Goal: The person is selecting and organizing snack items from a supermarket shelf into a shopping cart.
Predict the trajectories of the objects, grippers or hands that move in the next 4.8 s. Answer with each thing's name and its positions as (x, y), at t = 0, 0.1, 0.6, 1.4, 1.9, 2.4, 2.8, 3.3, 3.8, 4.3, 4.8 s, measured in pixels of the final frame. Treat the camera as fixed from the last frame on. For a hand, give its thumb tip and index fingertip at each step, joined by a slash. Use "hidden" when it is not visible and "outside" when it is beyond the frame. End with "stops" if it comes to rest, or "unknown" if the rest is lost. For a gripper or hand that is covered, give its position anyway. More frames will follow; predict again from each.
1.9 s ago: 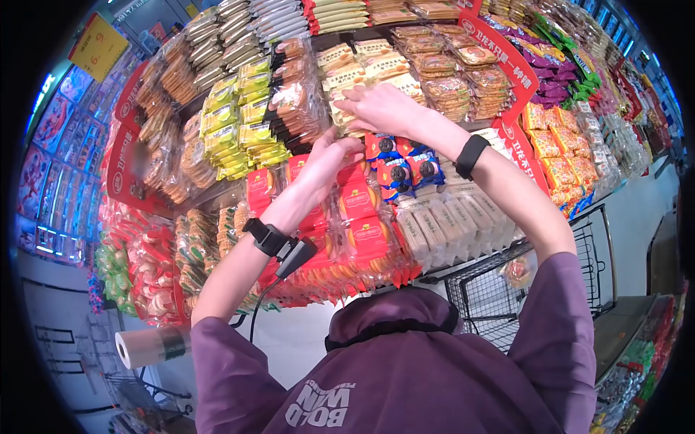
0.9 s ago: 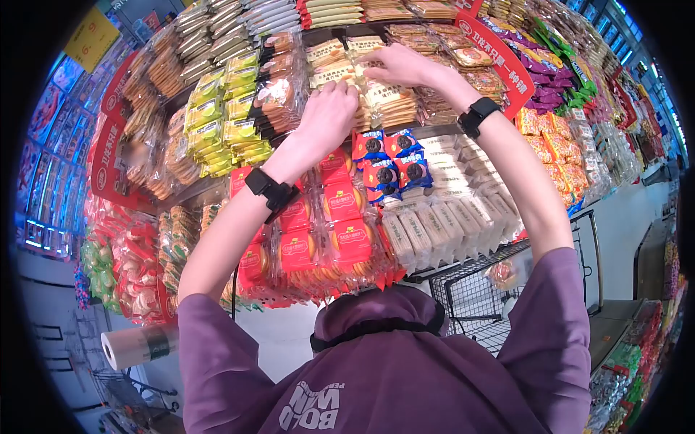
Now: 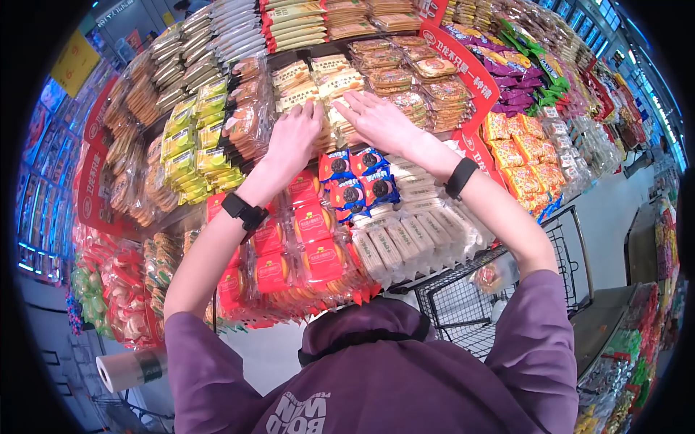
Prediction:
clear pack of round crackers with red label: (434, 67) (434, 67) (434, 67) (430, 68) (420, 55) (390, 72) stops
pink-labelled flat cracker pack: hidden hidden hidden hidden hidden (344, 1) (344, 1) (339, 6) (348, 11) outside (381, 1)
left hand: (310, 149)/(316, 106) (322, 148)/(318, 106) (347, 129)/(347, 117) (355, 181)/(343, 162) (353, 180)/(342, 164) (365, 176)/(354, 158) (362, 173)/(352, 155) (351, 176)/(345, 151) (348, 159)/(340, 136) (355, 158)/(348, 134) (352, 165)/(345, 142)
right hand: (352, 132)/(341, 100) (351, 124)/(349, 91) (408, 125)/(398, 99) (451, 77)/(431, 59) (442, 63)/(434, 54) (415, 69)/(401, 61) (391, 34)/(390, 28) (345, 18)/(337, 2) (365, 20)/(351, 7) (382, 2)/outside (391, 11)/outside

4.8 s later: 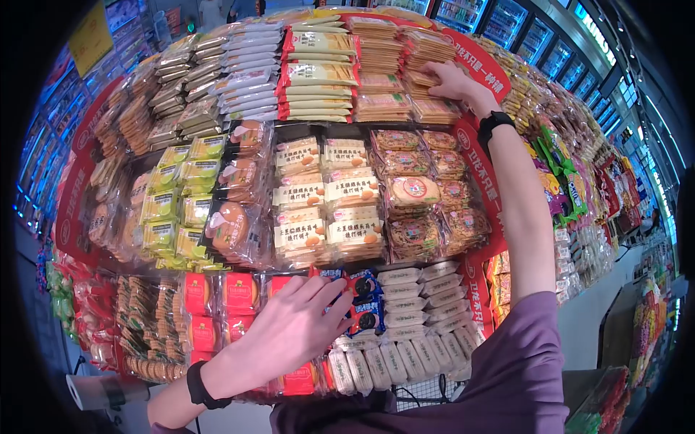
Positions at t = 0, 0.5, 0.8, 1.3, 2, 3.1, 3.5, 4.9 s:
left hand: (345, 326)/(343, 299) (351, 325)/(350, 299) (349, 327)/(347, 299) (340, 330)/(336, 303) (335, 319)/(331, 292) (348, 328)/(347, 302) (349, 330)/(346, 304) (288, 352)/(304, 324)
right hand: (430, 91)/(421, 68) (381, 109)/(374, 92) (409, 102)/(407, 83) (436, 49)/(431, 41) (440, 44)/(428, 30) (437, 105)/(432, 93) (447, 107)/(433, 100) (265, 139)/(262, 105)

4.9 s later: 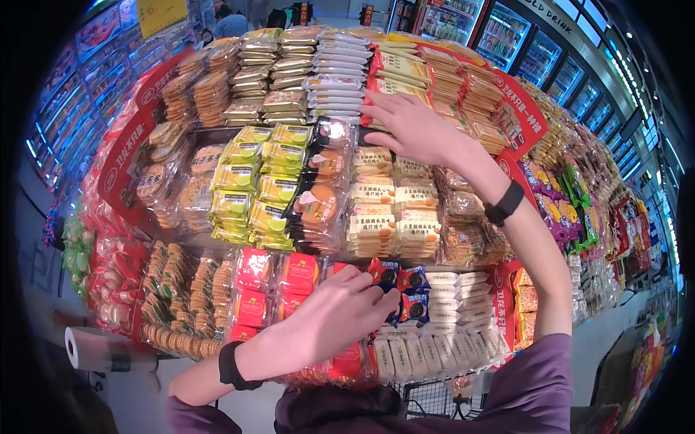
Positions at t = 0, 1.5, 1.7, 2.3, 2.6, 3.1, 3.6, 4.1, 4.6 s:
left hand: (371, 317)/(392, 292) (253, 365)/(235, 343) (250, 362)/(233, 341) (197, 339)/(192, 325) (198, 335)/(191, 306) (199, 328)/(191, 301) (205, 322)/(196, 296) (210, 317)/(200, 291) (211, 316)/(201, 287)
right hand: (370, 138)/(367, 109) (329, 373)/(327, 358) (327, 380)/(327, 358) (235, 373)/(226, 358) (203, 352)/(199, 329) (217, 309)/(211, 293) (214, 307)/(217, 298) (226, 301)/(227, 292) (221, 291)/(228, 288)

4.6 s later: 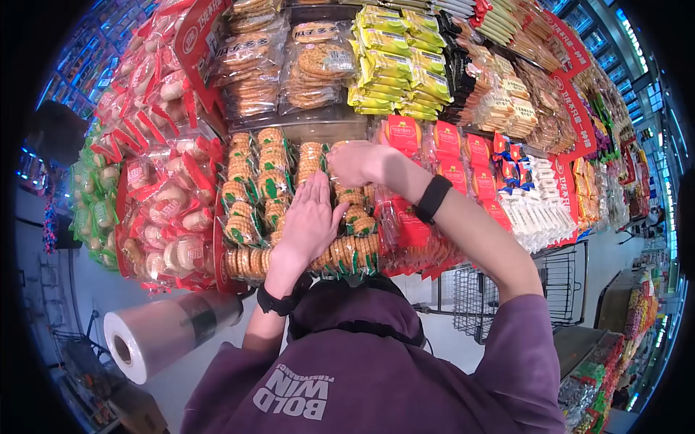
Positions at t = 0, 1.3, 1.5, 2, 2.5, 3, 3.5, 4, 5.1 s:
yellow lemon snack packet: (381, 17) (381, 17) (381, 17) (381, 17) (381, 17) (381, 17) (380, 18) (401, 7) hidden
left hand: (346, 204)/(319, 175) (340, 227)/(316, 193) (339, 227)/(315, 193) unknown
right hand: (346, 175)/(349, 173) (425, 43)/(416, 22) (425, 29)/(420, 13) (431, 51)/(424, 37) (416, 24)/(408, 7) (422, 25)/(411, 8) (380, 29)/(376, 16) (409, 18)/outside (393, 49)/(375, 27)

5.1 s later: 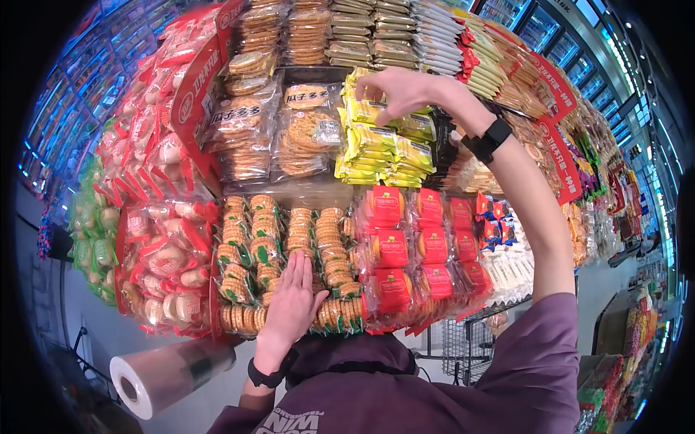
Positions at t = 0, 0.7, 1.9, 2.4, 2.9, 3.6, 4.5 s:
left hand: (326, 292)/(305, 260) (324, 294)/(304, 260) (323, 296)/(303, 262) (321, 296)/(303, 262) (363, 313)/(372, 303) (468, 215)/(478, 178) (448, 168)/(452, 131)
right hand: (378, 121)/(363, 96) (401, 101)/(398, 88) (355, 96)/(349, 77) (408, 104)/(392, 79) (504, 321)/(505, 320) (537, 312)/(548, 295) (479, 161)/(478, 143)

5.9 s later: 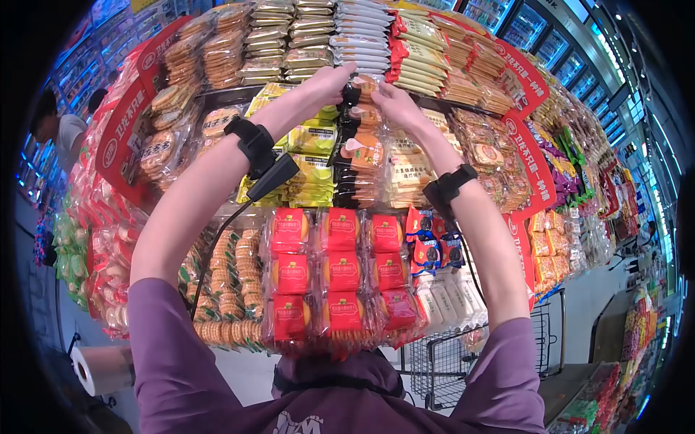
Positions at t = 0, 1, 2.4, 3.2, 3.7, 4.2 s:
left hand: (359, 59)/(345, 81) (329, 63)/(335, 65) (314, 69)/(317, 55) (300, 35)/(300, 33) (324, 30)/(323, 28) (468, 256)/(496, 254)
right hand: (369, 92)/(378, 81) (458, 173)/(454, 160) (369, 64)/(357, 42) (416, 62)/(426, 50) (418, 106)/(425, 79) (501, 323)/(505, 320)

